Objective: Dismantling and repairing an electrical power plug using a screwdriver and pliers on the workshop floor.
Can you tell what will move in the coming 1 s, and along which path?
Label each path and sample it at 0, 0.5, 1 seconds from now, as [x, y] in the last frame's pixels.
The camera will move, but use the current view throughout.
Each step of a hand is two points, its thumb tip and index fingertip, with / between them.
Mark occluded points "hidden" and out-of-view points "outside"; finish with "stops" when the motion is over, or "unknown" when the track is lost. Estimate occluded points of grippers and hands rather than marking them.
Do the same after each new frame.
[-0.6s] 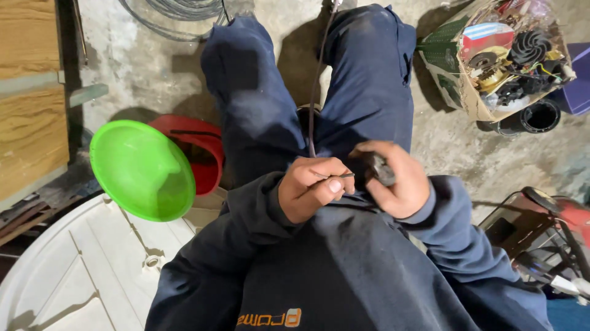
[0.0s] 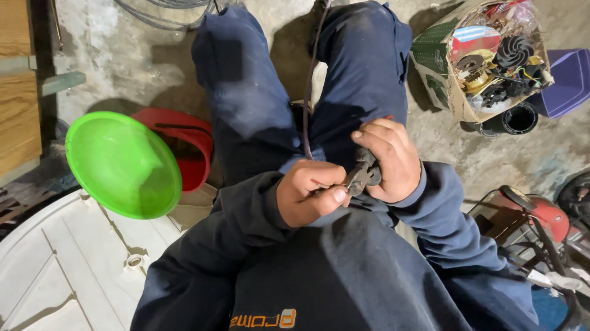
left hand: [340, 192]/[332, 200] [346, 201]/[336, 205] [348, 204]/[342, 212]
right hand: [359, 158]/[360, 132] [354, 169]/[358, 138] [348, 174]/[358, 139]

